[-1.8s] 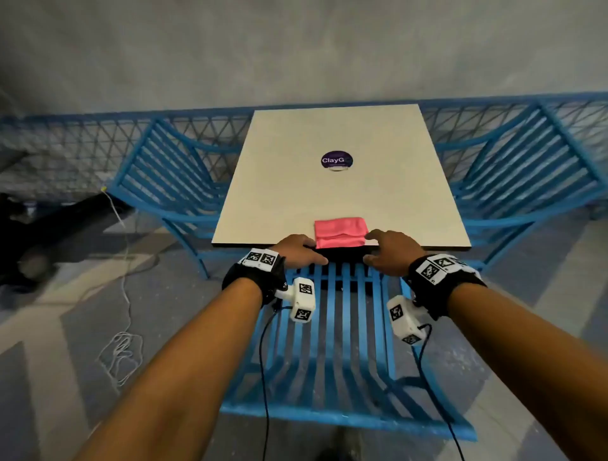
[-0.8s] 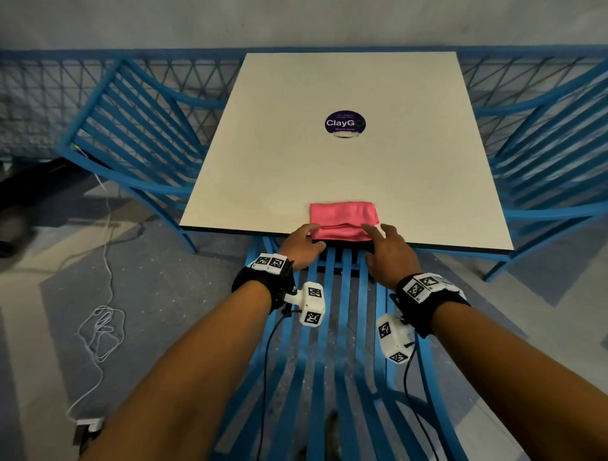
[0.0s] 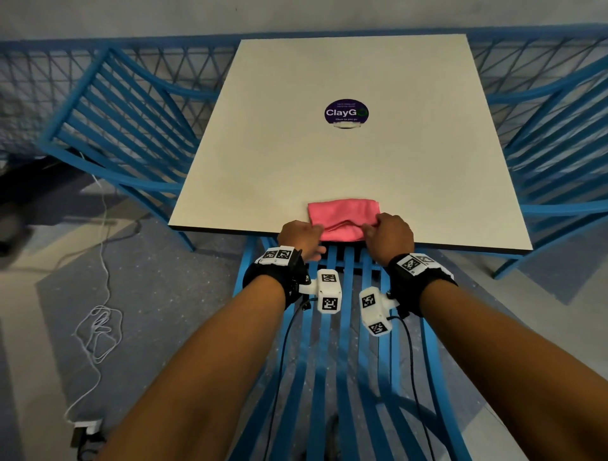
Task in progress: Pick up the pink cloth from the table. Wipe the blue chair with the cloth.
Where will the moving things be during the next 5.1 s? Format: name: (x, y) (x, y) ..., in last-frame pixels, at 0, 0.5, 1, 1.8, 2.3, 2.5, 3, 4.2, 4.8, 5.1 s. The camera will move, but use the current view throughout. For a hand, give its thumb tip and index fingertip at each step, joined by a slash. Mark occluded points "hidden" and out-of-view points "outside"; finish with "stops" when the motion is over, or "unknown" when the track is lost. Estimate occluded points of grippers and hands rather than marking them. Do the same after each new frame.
pink cloth: (343, 219) (340, 232) (334, 266) outside outside outside outside (170, 453) outside outside
left hand: (320, 226)/(319, 234) (315, 225)/(312, 231) (290, 258)/(286, 252) outside outside outside outside outside outside outside
right hand: (366, 225)/(374, 229) (376, 229)/(371, 223) (384, 275)/(377, 265) outside outside outside outside outside outside outside

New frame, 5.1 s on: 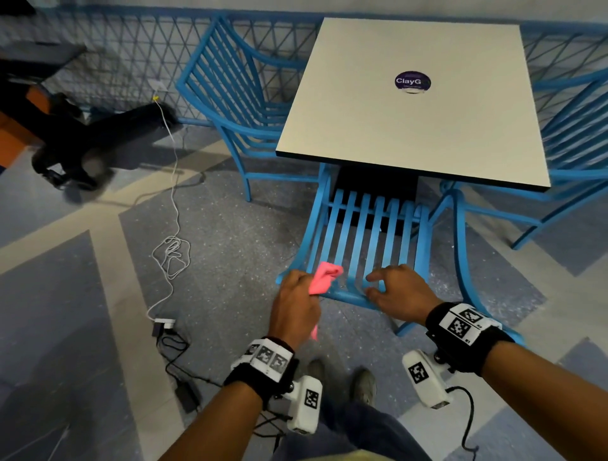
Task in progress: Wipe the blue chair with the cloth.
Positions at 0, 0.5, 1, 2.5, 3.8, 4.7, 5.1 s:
pink cloth: (324, 278) (276, 275) (279, 275) (349, 288) (418, 315) (427, 309) (463, 322)
left hand: (312, 291)/(318, 282) (264, 282)/(283, 280) (268, 289)/(284, 280) (343, 305)/(354, 278) (417, 320)/(428, 302) (424, 318)/(436, 294) (473, 326)/(478, 314)
right hand: (368, 288)/(369, 277) (366, 288)/(368, 278) (350, 288)/(353, 277) (384, 299)/(386, 289) (433, 307)/(432, 296) (484, 320)/(482, 310) (486, 321)/(484, 309)

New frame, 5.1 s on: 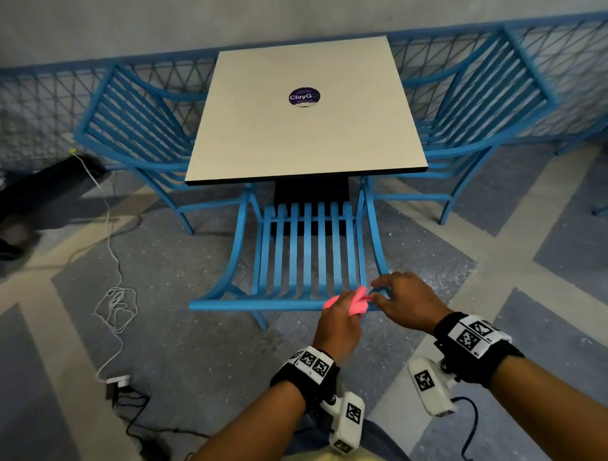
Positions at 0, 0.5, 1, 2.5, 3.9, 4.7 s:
pink cloth: (355, 301) (304, 295) (343, 299) (437, 309) (418, 317) (380, 312)
left hand: (362, 303)/(367, 291) (307, 297)/(316, 290) (346, 309)/(352, 289) (432, 323)/(443, 306) (414, 316)/(426, 312) (394, 309)/(393, 290)
right hand: (370, 295)/(372, 286) (369, 269)/(372, 262) (402, 285)/(407, 276) (469, 294)/(476, 289) (429, 288)/(431, 283) (395, 307)/(381, 277)

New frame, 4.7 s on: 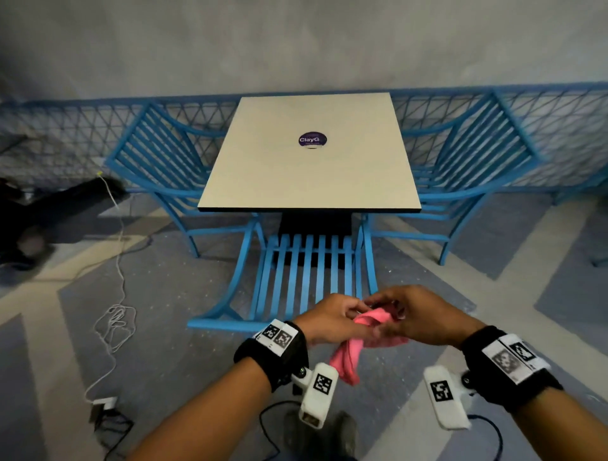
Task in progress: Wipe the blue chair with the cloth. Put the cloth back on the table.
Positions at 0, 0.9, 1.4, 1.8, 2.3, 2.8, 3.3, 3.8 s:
pink cloth: (363, 337) (372, 277) (347, 241) (361, 223) (379, 205) (353, 191) (324, 183) (320, 195)
left hand: (375, 336)/(376, 317) (352, 266)/(349, 269) (329, 235)/(330, 229) (339, 221)/(346, 215) (360, 203)/(362, 200) (335, 189)/(341, 188) (310, 186)/(315, 184) (301, 206)/(308, 205)
right hand: (376, 333)/(365, 304) (398, 255)/(388, 256) (373, 227)/(366, 229) (385, 214)/(377, 217) (397, 199)/(392, 200) (371, 188)/(366, 187) (343, 187)/(338, 183) (334, 206)/(332, 205)

